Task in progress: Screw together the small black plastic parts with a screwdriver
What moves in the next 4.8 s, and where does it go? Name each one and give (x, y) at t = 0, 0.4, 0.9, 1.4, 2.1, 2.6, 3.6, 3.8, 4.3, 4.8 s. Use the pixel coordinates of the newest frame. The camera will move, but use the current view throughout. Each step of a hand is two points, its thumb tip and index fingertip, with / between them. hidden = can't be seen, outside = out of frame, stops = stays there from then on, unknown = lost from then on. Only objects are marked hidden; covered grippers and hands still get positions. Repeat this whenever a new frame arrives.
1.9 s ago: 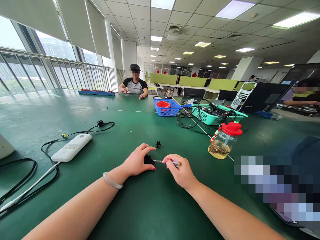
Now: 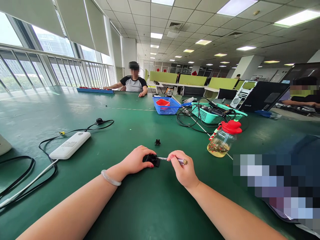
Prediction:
small screwdriver: (174, 160) (173, 160) (172, 160) (171, 157) (164, 168) (148, 188) (150, 186) (131, 197) (136, 193) (159, 167)
black plastic housing: (150, 159) (151, 159) (148, 144) hidden hidden hidden hidden hidden hidden hidden
left hand: (154, 166)/(157, 155) (154, 163)/(157, 155) (147, 147)/(150, 142) (144, 151)/(139, 156) (144, 157)/(142, 154) (156, 160)/(159, 147) (158, 170)/(163, 152) (158, 170)/(163, 153) (158, 170)/(164, 154) (160, 171)/(163, 155)
right hand: (173, 155)/(169, 162) (171, 155)/(167, 162) (171, 159)/(165, 161) (170, 156)/(165, 158) (164, 171)/(159, 170) (152, 193)/(145, 196) (157, 204)/(149, 199) (144, 215)/(137, 212) (143, 213)/(140, 208) (162, 181)/(154, 172)

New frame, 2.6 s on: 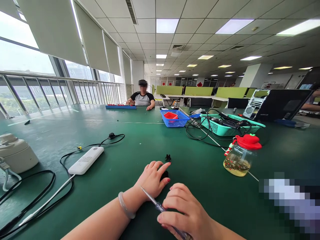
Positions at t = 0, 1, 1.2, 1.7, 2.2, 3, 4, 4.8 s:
small screwdriver: (164, 211) (166, 209) (147, 222) (152, 216) (174, 187) (180, 161) (174, 166) (175, 167)
small black plastic clip: (168, 158) (168, 158) (168, 158) (168, 158) (168, 158) (168, 158) (161, 162) hidden
small black plastic block: (165, 175) hidden hidden hidden hidden hidden hidden (156, 166)
left hand: (168, 178)/(171, 163) (172, 189)/(175, 169) (172, 190)/(176, 170) (171, 190)/(176, 171) (173, 190)/(175, 172) (172, 191)/(175, 174) (160, 174)/(166, 163) (162, 168)/(158, 155)
right hand: (169, 218)/(162, 221) (175, 232)/(166, 225) outside outside/(156, 236) (178, 204)/(169, 193) (182, 164)/(178, 160) (179, 171)/(172, 164) (178, 172)/(172, 166)

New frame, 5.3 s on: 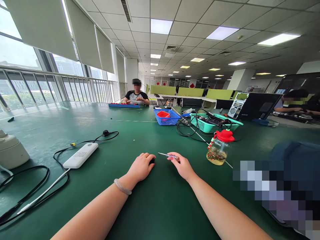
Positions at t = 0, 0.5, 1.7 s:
small black plastic block: (152, 161) (140, 172) hidden
left hand: (154, 163)/(156, 159) (142, 175)/(143, 169) (23, 228)/(33, 204)

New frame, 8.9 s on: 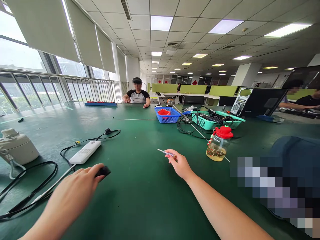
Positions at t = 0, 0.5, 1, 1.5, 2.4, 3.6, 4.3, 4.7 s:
small screwdriver: (166, 153) (163, 158) (158, 164) (160, 163) (160, 164) (160, 166) (162, 163) (161, 165)
black plastic housing: (103, 172) (152, 152) (148, 155) (150, 154) stops
left hand: (111, 171)/(112, 167) (150, 153)/(153, 148) (148, 157)/(152, 148) (149, 157)/(153, 151) (151, 158)/(153, 152) stops
right hand: (168, 156)/(164, 152) (163, 161)/(159, 159) (161, 168)/(156, 168) (162, 169)/(157, 167) (161, 170)/(157, 169) (161, 169)/(158, 169) (163, 166)/(158, 165) (162, 169)/(158, 169)

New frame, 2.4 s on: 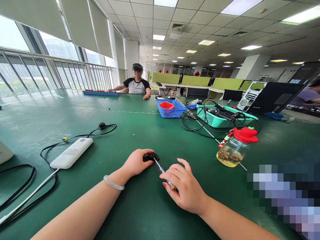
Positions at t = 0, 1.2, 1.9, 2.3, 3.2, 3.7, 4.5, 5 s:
small screwdriver: (165, 174) (166, 177) (168, 173) (166, 177) (165, 177) (167, 175) (173, 169) (175, 161)
left hand: (152, 162)/(154, 153) (152, 162)/(157, 152) (154, 161)/(153, 155) (153, 162)/(155, 154) (155, 165)/(157, 156) (155, 165)/(157, 154) (156, 168)/(158, 154) (156, 168)/(159, 157)
right hand: (167, 182)/(161, 180) (167, 182)/(163, 181) (169, 178)/(163, 176) (168, 182)/(163, 182) (167, 181)/(162, 182) (169, 178)/(164, 182) (173, 171)/(169, 173) (178, 157)/(173, 163)

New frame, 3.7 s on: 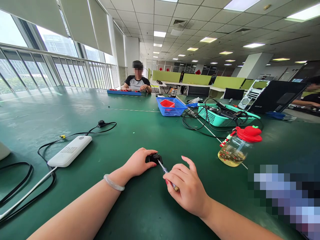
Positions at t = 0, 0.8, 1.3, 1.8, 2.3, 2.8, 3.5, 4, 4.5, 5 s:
small screwdriver: (168, 175) (174, 168) (176, 160) (176, 171) (171, 173) (176, 167) (175, 166) (173, 157) (172, 158) (170, 160)
left hand: (155, 164)/(157, 152) (156, 167)/(159, 153) (156, 167)/(159, 156) (156, 167)/(159, 155) (158, 171)/(161, 157) (158, 169)/(161, 157) (155, 156)/(159, 148) (151, 158)/(152, 154) (156, 172)/(165, 154) (154, 164)/(161, 156)
right hand: (170, 178)/(165, 181) (175, 170)/(170, 172) (180, 156)/(174, 161) (177, 168)/(173, 174) (172, 174)/(168, 177) (177, 167)/(172, 169) (177, 170)/(171, 169) (174, 163)/(169, 158) (173, 163)/(168, 159) (171, 165)/(166, 161)

